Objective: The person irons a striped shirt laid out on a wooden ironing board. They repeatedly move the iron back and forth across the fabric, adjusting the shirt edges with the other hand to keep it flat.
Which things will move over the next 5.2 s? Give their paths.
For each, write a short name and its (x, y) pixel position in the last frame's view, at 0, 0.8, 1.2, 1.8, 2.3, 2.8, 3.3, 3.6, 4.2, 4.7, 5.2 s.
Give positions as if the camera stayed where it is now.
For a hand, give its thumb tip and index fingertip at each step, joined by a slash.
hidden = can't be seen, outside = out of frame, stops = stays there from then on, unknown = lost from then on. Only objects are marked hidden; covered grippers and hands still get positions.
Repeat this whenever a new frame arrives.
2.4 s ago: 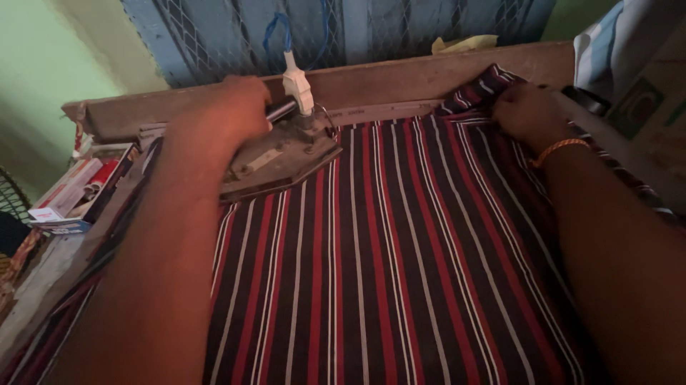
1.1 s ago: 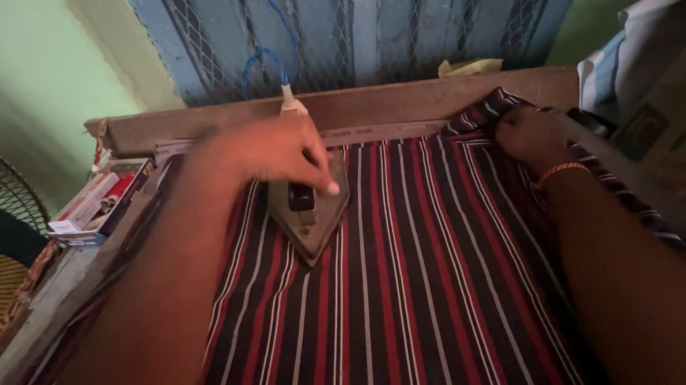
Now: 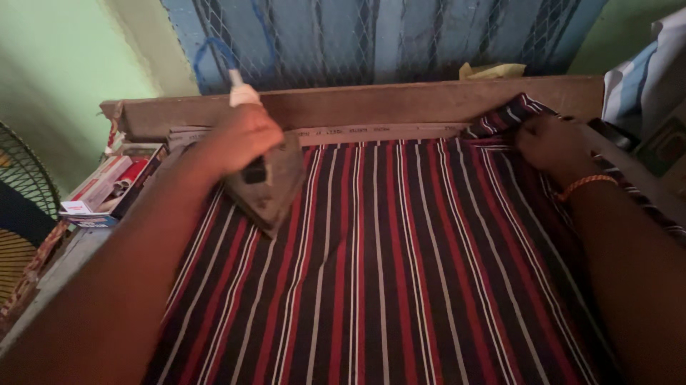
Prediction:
metal clothes iron with black handle: (260, 171) (223, 174) (216, 174) (218, 172) (215, 170) (207, 165) (208, 161) (211, 167) (216, 159) stops
left hand: (276, 140)/(265, 155) (225, 133)/(213, 152) (217, 135)/(210, 149) (225, 129)/(219, 134) (206, 109)/(209, 126) (203, 96)/(200, 107) (216, 118)/(215, 128) (226, 116)/(213, 128) (231, 108)/(217, 119) stops

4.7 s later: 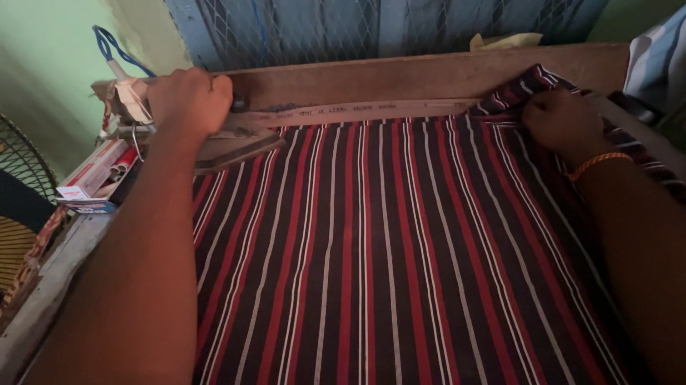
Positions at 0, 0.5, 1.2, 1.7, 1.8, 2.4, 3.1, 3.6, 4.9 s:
metal clothes iron with black handle: (209, 135) (211, 135) (218, 133) (227, 135) (230, 135) (254, 142) (286, 151) (295, 153) (237, 142)
left hand: (218, 77)/(205, 90) (220, 78)/(207, 94) (228, 75)/(218, 93) (242, 76)/(231, 92) (245, 77)/(234, 93) (269, 83)/(258, 105) (306, 92)/(294, 116) (314, 91)/(296, 113) (246, 83)/(234, 102)

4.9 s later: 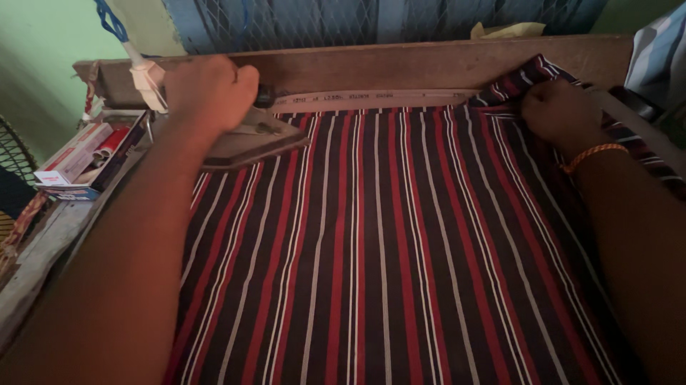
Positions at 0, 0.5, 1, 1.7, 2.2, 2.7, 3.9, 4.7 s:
metal clothes iron with black handle: (233, 130) (218, 126) (217, 136) (202, 160) (198, 165) (202, 161) (229, 126) (233, 124)
left hand: (243, 69)/(229, 89) (229, 65)/(214, 82) (229, 69)/(214, 84) (221, 111)/(214, 138) (219, 113)/(212, 141) (223, 106)/(214, 138) (245, 59)/(236, 66) (253, 65)/(246, 85)

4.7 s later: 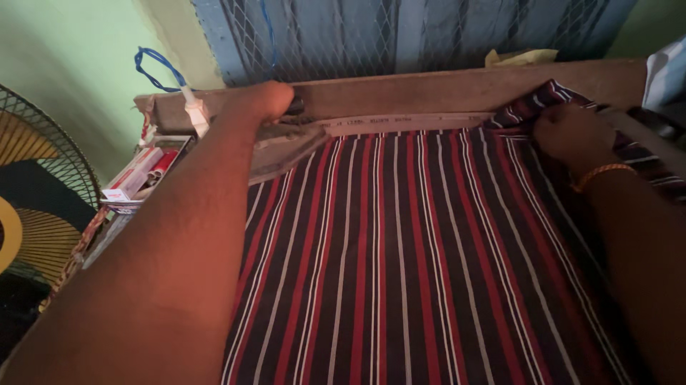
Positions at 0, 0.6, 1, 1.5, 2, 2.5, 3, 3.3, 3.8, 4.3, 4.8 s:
metal clothes iron with black handle: (266, 144) (267, 158) (270, 172) (272, 170) (268, 157) (270, 141) (267, 141) (272, 141) (271, 149) (270, 165) (271, 173)
left hand: (285, 94)/(278, 111) (294, 111)/(285, 134) (296, 124)/(280, 152) (306, 120)/(288, 148) (301, 103)/(284, 128) (295, 91)/(279, 114) (293, 88)/(279, 106) (293, 89)/(279, 109) (295, 97)/(282, 111) (293, 113)/(283, 131) (300, 124)/(288, 149)
right hand: (544, 123)/(543, 121) (541, 123)/(540, 121) (541, 122)/(540, 117) (541, 122)/(537, 120) (535, 126)/(531, 123) stops

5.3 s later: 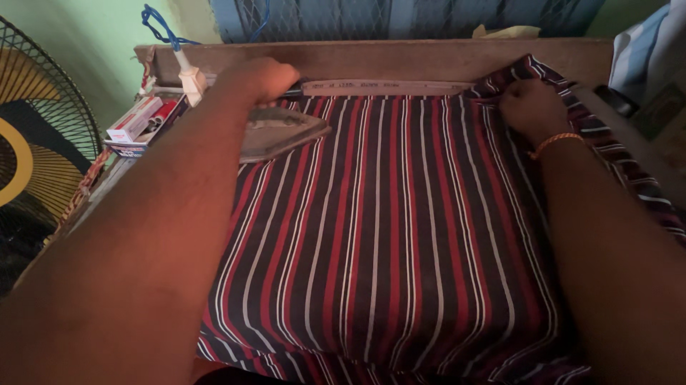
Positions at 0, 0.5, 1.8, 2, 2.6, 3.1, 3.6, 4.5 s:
metal clothes iron with black handle: (263, 125) (262, 115) (262, 99) (260, 99) (262, 121) (260, 145) (263, 147) (266, 121)
left hand: (293, 76)/(275, 102) (292, 67)/(276, 92) (283, 43)/(257, 55) (281, 45)/(257, 56) (283, 64)/(261, 79) (286, 88)/(260, 104) (289, 91)/(260, 104) (288, 64)/(265, 75)

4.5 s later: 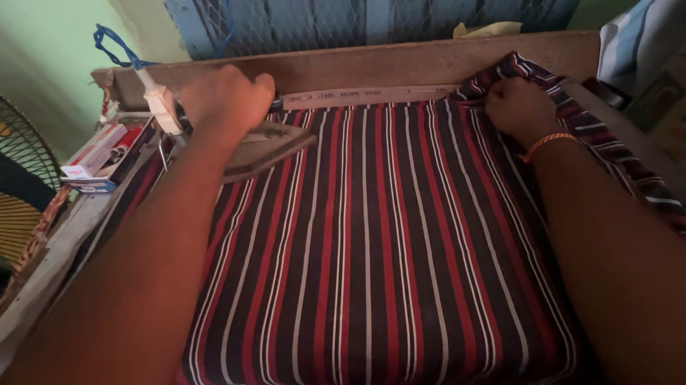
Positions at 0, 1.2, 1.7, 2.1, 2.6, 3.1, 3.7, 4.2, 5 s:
metal clothes iron with black handle: (241, 139) (241, 112) (240, 113) (238, 115) (253, 116) (309, 120) (367, 145) (397, 168) (351, 141)
left hand: (259, 78)/(237, 91) (259, 54)/(233, 65) (251, 52)/(234, 67) (245, 58)/(229, 70) (261, 59)/(244, 73) (331, 61)/(306, 87) (397, 92)/(371, 112) (432, 116)/(398, 139) (376, 90)/(351, 107)
right hand: (492, 96)/(490, 95) (494, 95)/(491, 98) (494, 94)/(493, 98) (497, 93)/(494, 97) (494, 94)/(493, 95) (493, 94)/(494, 96) (493, 94)/(493, 96) (492, 96)/(491, 97) (529, 94)/(524, 105)

